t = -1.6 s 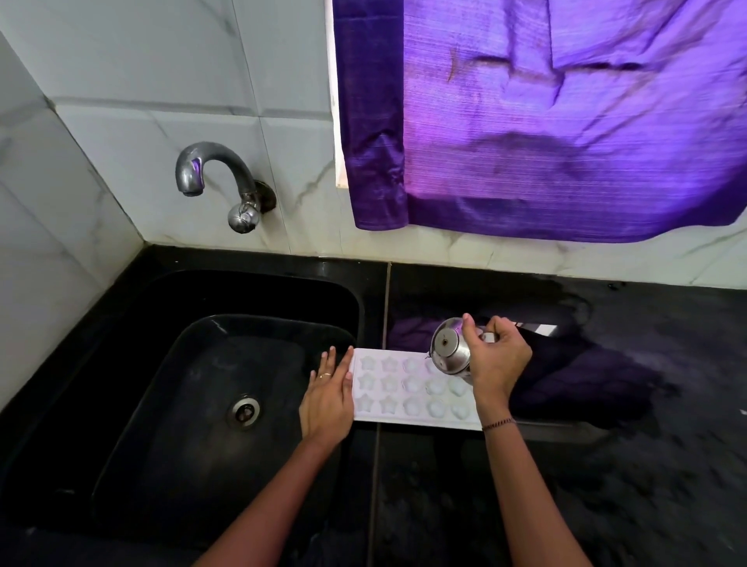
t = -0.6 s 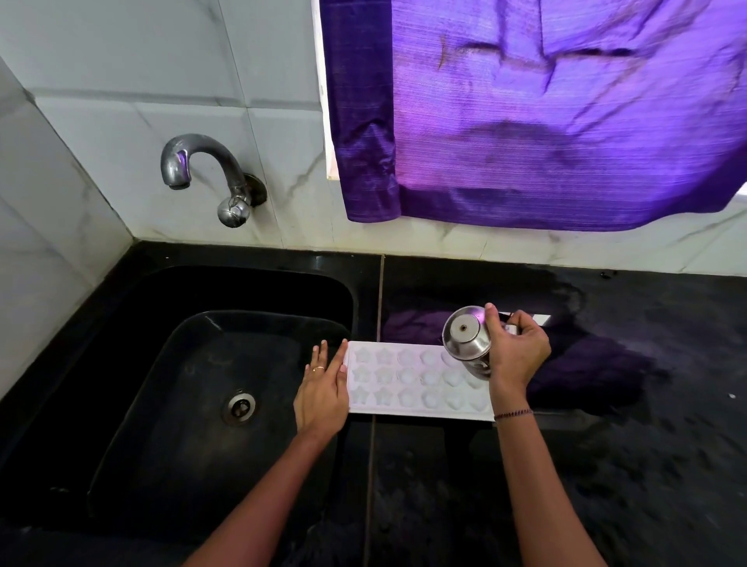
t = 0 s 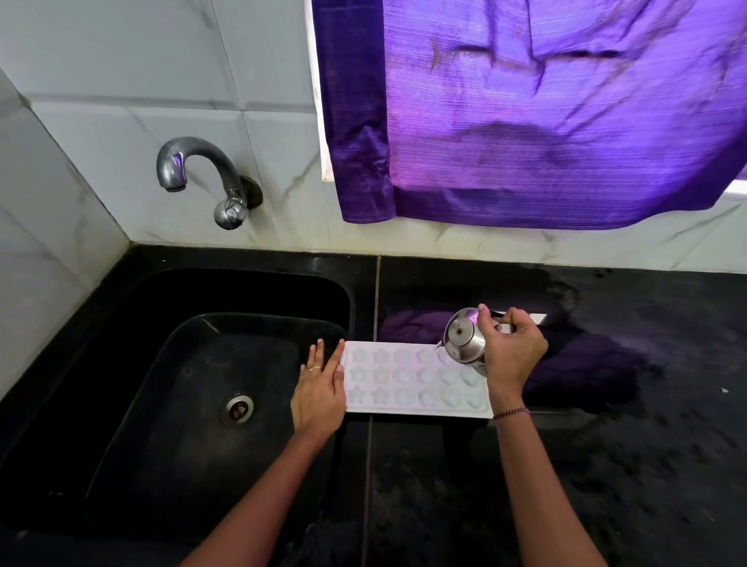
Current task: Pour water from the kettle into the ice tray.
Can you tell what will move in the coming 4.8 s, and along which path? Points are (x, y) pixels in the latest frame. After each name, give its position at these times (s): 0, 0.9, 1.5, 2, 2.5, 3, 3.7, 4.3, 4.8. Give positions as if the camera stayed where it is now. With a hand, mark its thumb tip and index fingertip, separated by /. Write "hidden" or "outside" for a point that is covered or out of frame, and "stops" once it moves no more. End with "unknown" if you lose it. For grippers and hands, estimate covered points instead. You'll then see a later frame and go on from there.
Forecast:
small steel kettle: (468, 338) (490, 341) (488, 340) (490, 342) (506, 346) (507, 345) (509, 350) (527, 355) (514, 365)
right hand: (483, 306)/(500, 336) (510, 308)/(521, 339) (506, 312)/(515, 335) (510, 313)/(518, 340) (528, 316)/(540, 348) (525, 319)/(533, 345) (535, 323)/(542, 354) (551, 327)/(569, 362) (529, 336)/(548, 368)

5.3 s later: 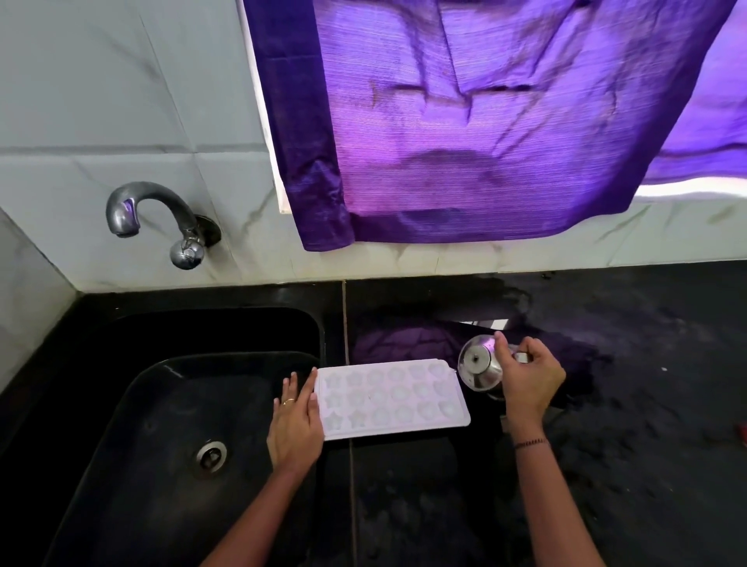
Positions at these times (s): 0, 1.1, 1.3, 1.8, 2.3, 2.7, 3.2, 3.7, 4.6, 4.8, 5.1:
small steel kettle: (483, 365) (463, 357) (466, 358) (452, 363) (441, 360) (440, 360) (436, 360) (415, 364) (419, 364) (423, 362) (410, 362)
right hand: (497, 334)/(517, 365) (474, 328)/(491, 356) (482, 327)/(495, 357) (465, 329)/(486, 361) (447, 331)/(469, 355) (447, 331)/(467, 359) (453, 327)/(474, 358) (421, 335)/(447, 360) (429, 330)/(456, 360) (438, 328)/(459, 359) (424, 328)/(448, 359)

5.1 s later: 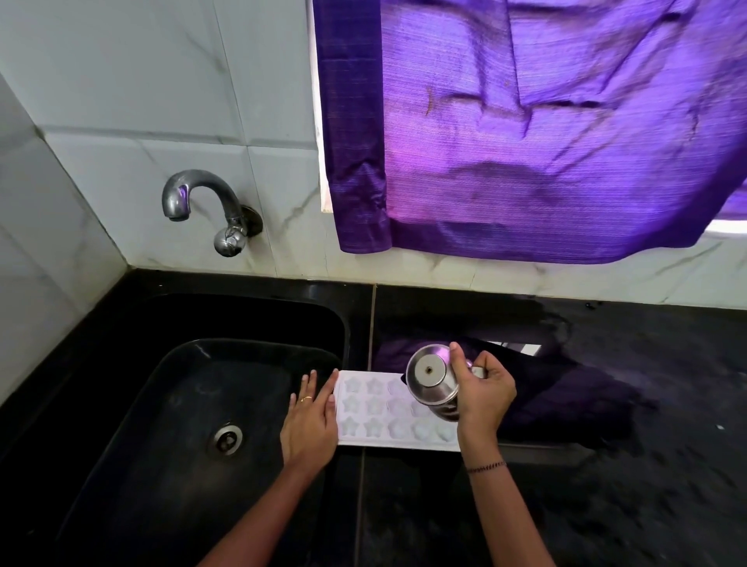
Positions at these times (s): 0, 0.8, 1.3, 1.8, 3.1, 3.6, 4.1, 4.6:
small steel kettle: (435, 379) (413, 375) (413, 375) (415, 373) (384, 375) (390, 390) (380, 396) (380, 397)
right hand: (454, 345)/(476, 381) (417, 348)/(438, 376) (416, 345)/(437, 374) (432, 337)/(449, 370) (387, 345)/(409, 371) (402, 354)/(428, 384) (378, 368)/(402, 394) (377, 368)/(402, 393)

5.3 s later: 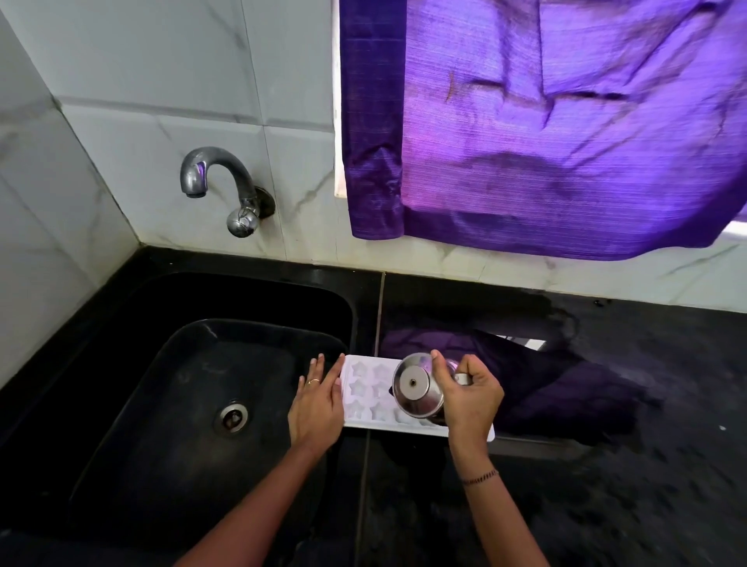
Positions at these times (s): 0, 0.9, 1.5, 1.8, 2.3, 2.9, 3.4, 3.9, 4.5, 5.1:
small steel kettle: (421, 387) (418, 385) (443, 385) (449, 391) (440, 390) (440, 390) (458, 394) (457, 396) (464, 396) (490, 397)
right hand: (433, 354)/(460, 387) (417, 356)/(444, 382) (462, 351)/(484, 389) (460, 358)/(487, 394) (441, 364)/(466, 393) (441, 362)/(467, 391) (475, 361)/(500, 399) (464, 368)/(485, 398) (462, 371)/(485, 397) (509, 365)/(532, 405)

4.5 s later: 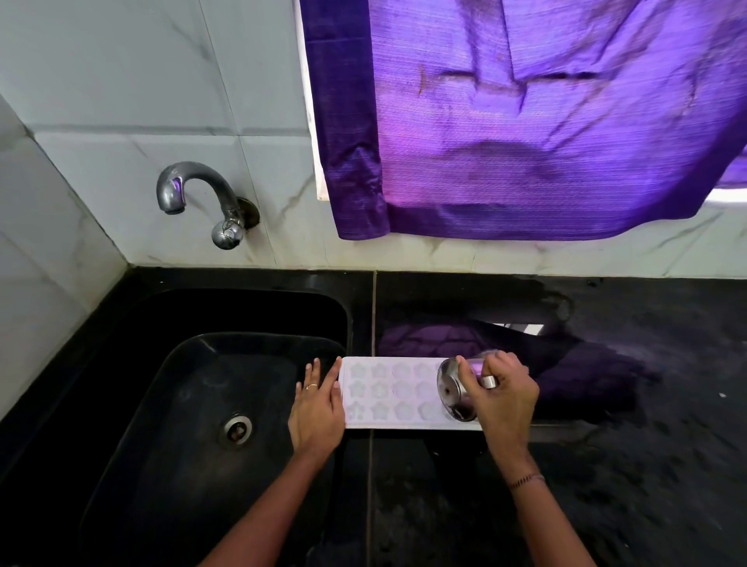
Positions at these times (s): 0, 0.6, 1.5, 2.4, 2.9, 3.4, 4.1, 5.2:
small steel kettle: (461, 387) (487, 386) (483, 392) (512, 392) (511, 393) (514, 389) (431, 362) (403, 314)
left hand: (333, 382)/(334, 355) (332, 384)/(334, 355) (332, 383)/(335, 356) (332, 384)/(335, 357) (332, 384)/(334, 356) (343, 368)/(336, 342) (406, 344)/(424, 346) (387, 296)/(380, 291)
right hand: (457, 362)/(481, 387) (504, 353)/(529, 390) (480, 367)/(505, 393) (522, 365)/(542, 396) (509, 368)/(531, 393) (513, 361)/(537, 390) (457, 330)/(474, 361) (421, 297)/(424, 294)

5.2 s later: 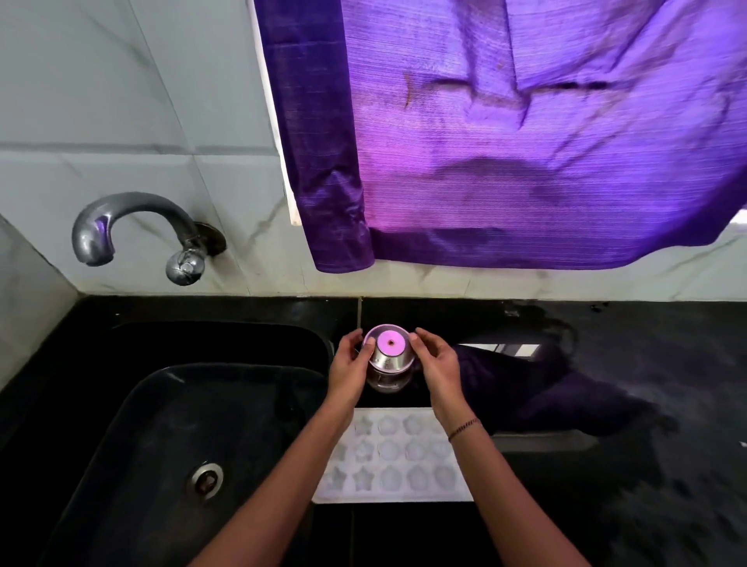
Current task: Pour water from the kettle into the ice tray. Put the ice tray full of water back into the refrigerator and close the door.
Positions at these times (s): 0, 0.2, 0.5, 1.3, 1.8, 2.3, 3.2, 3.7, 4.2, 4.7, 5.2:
white ice tray: (402, 455) (402, 455) (402, 454) (382, 482) outside outside hidden hidden hidden hidden hidden
left hand: (372, 338)/(363, 330) (349, 356)/(336, 345) (323, 421)/(307, 406) (290, 505)/(290, 490) outside outside unknown
right hand: (410, 337)/(414, 332) (444, 361)/(455, 354) (478, 432)/(488, 426) (463, 471)/(463, 469) (360, 516)/(358, 508) outside unknown

